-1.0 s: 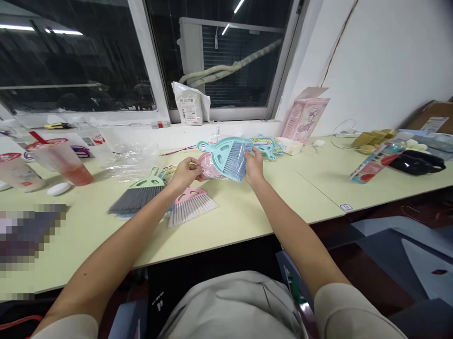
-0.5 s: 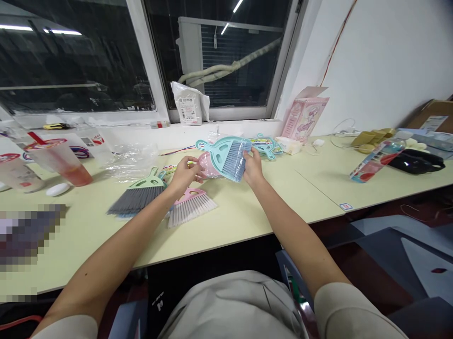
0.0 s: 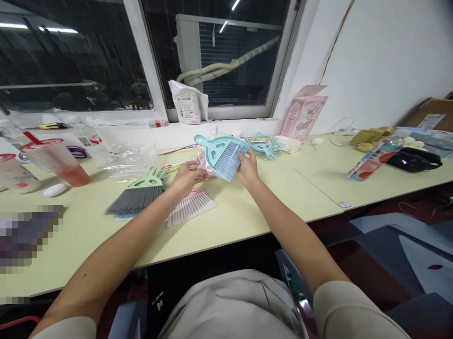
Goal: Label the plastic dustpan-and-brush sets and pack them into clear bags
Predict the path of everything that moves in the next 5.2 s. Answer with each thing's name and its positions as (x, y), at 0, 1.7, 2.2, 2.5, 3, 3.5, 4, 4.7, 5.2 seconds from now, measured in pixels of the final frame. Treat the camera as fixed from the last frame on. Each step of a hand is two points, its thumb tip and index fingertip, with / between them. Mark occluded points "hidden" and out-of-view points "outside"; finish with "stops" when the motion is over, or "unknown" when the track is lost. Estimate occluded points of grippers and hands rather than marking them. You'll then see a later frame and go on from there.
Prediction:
teal plastic dustpan: (224, 156) (226, 160) (223, 162) (222, 164) (217, 170) (217, 174) (219, 179) stops
teal brush with blue bristles: (224, 155) (226, 160) (223, 162) (222, 164) (217, 169) (215, 171) (215, 171) stops
clear plastic bag: (202, 165) hidden hidden (127, 159) stops
right hand: (238, 151)/(243, 150) (241, 152)/(242, 150) (236, 154)/(237, 153) (235, 155)/(237, 154) (228, 157)/(229, 156) (229, 153)/(227, 155) (212, 180)/(208, 176) (215, 180)/(210, 177) (215, 180)/(211, 180)

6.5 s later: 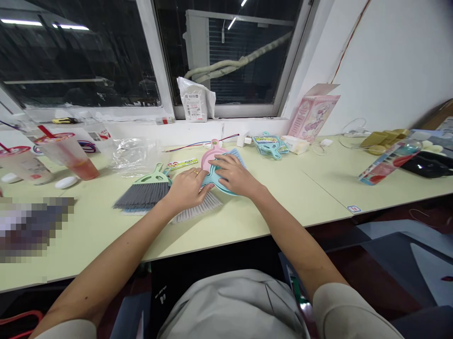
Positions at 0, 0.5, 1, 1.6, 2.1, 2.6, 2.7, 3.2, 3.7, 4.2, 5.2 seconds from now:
teal plastic dustpan: (225, 182) (224, 183) (221, 180) (221, 169) (204, 164) (215, 161) (215, 159) (215, 170) (218, 169) (219, 161) (218, 161)
teal brush with blue bristles: (223, 172) (223, 169) (221, 168) (240, 155) (250, 161) (249, 164) (241, 168) (224, 165) (226, 165) (243, 165) (240, 169)
left hand: (211, 185)/(208, 176) (205, 188)/(203, 180) (204, 188)/(201, 184) (198, 182)/(195, 172) (176, 159)/(185, 149) (205, 144)/(214, 143) (205, 144)/(215, 141) (206, 154)/(202, 154) (211, 160)/(210, 160) (209, 150)/(206, 151) (212, 150)/(208, 149)
right hand: (220, 178)/(215, 181) (218, 179)/(215, 181) (216, 178)/(215, 183) (233, 161)/(230, 161) (247, 154)/(246, 155) (248, 155)/(245, 156) (235, 160)/(233, 160) (223, 171)/(223, 169) (225, 169)/(224, 167) (241, 159)/(240, 157) (238, 160)/(238, 159)

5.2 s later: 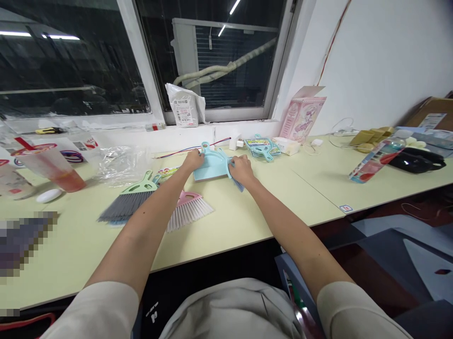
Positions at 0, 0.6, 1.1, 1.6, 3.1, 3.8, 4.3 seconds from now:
teal brush with blue bristles: (233, 173) (196, 197) (179, 205) (188, 202) (194, 201) stops
left hand: (204, 155)/(201, 155) (192, 170)/(189, 170) (181, 181)/(181, 178) (164, 171)/(166, 174) (227, 224)/(222, 228) stops
right hand: (231, 164)/(230, 163) (193, 185)/(200, 188) (183, 224)/(181, 206) (201, 216)/(191, 208) (234, 198)/(234, 199) (232, 198)/(234, 198) (231, 195)/(234, 195)

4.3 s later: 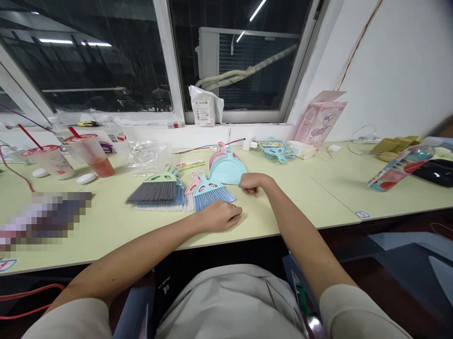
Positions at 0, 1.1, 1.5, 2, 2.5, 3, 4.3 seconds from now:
teal plastic dustpan: (228, 170) (233, 154) (241, 152) (215, 180) (214, 182) (217, 189) (234, 163)
teal brush with blue bristles: (210, 192) (212, 195) (219, 191) (211, 175) (211, 178) (216, 185) (235, 162)
left hand: (239, 217)/(233, 221) (203, 187)/(201, 186) (213, 179)/(217, 175) (199, 166)/(200, 165) (203, 168)/(204, 170) (210, 172)/(213, 174) (202, 180)/(193, 177)
right hand: (243, 191)/(246, 192) (251, 157)/(250, 159) (260, 154)/(257, 150) (229, 173)/(220, 163) (222, 170)/(221, 167) (220, 179)/(217, 177) (248, 156)/(246, 155)

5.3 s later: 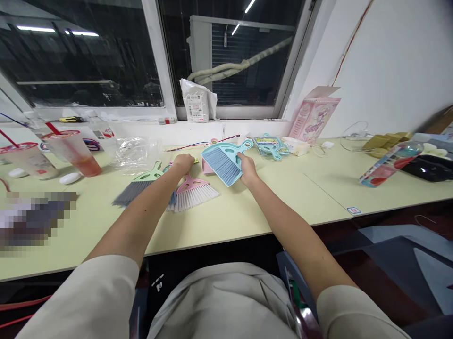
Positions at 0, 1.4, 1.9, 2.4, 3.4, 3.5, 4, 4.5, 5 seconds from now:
teal plastic dustpan: (224, 162) (220, 168) (221, 167) (221, 167) (228, 184) (225, 189) (221, 197) (218, 200) (218, 192)
teal brush with blue bristles: (225, 161) (222, 164) (223, 163) (223, 163) (225, 180) (222, 185) (218, 192) (215, 194) (216, 187)
clear plastic bag: (137, 153) (137, 153) (137, 153) (137, 153) (187, 182) (187, 182) (185, 183) (186, 184) (190, 183)
yellow printed label card: (191, 161) (218, 169) (219, 168) (219, 168) (236, 189) (232, 193) (228, 200) (225, 202) (223, 195)
left hand: (195, 177)/(195, 167) (207, 178)/(217, 175) (191, 166)/(199, 159) (152, 160)/(149, 159) (193, 166)/(198, 163) (194, 165)/(198, 166) (189, 163)/(192, 163) (192, 165)/(195, 165) (202, 172)/(203, 173)
right hand: (237, 154)/(235, 155) (229, 161)/(227, 160) (232, 160)/(230, 159) (232, 160)/(230, 159) (226, 174)/(221, 177) (221, 178)/(216, 182) (216, 183)/(210, 185) (213, 186)/(209, 189) (222, 183)/(210, 179)

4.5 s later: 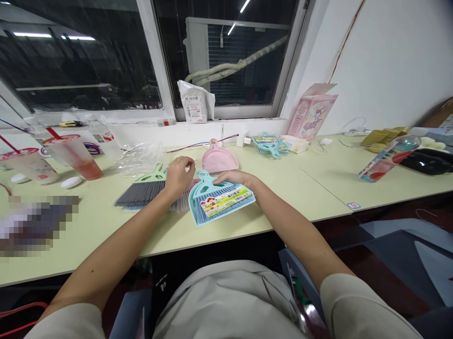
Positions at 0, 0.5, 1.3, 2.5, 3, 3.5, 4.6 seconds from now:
teal plastic dustpan: (219, 199) (218, 191) (219, 185) (222, 185) (222, 184) (221, 168) (220, 165)
teal brush with blue bristles: (215, 193) (216, 186) (216, 180) (218, 181) (217, 180) (218, 168) (217, 165)
clear plastic bag: (186, 185) (191, 183) (200, 174) (188, 178) (188, 178) (192, 177) (198, 176)
yellow printed label card: (226, 201) (223, 194) (226, 186) (229, 187) (229, 186) (229, 168) (225, 163)
left hand: (192, 165)/(195, 165) (202, 172)/(203, 173) (201, 171)/(205, 172) (190, 167)/(187, 164) (195, 175)/(195, 172) unknown
right hand: (213, 185)/(209, 189) (222, 182)/(210, 179) (223, 177)/(218, 175) (233, 174)/(222, 171) (232, 172)/(227, 168) (238, 150)/(234, 155) (233, 162)/(230, 159)

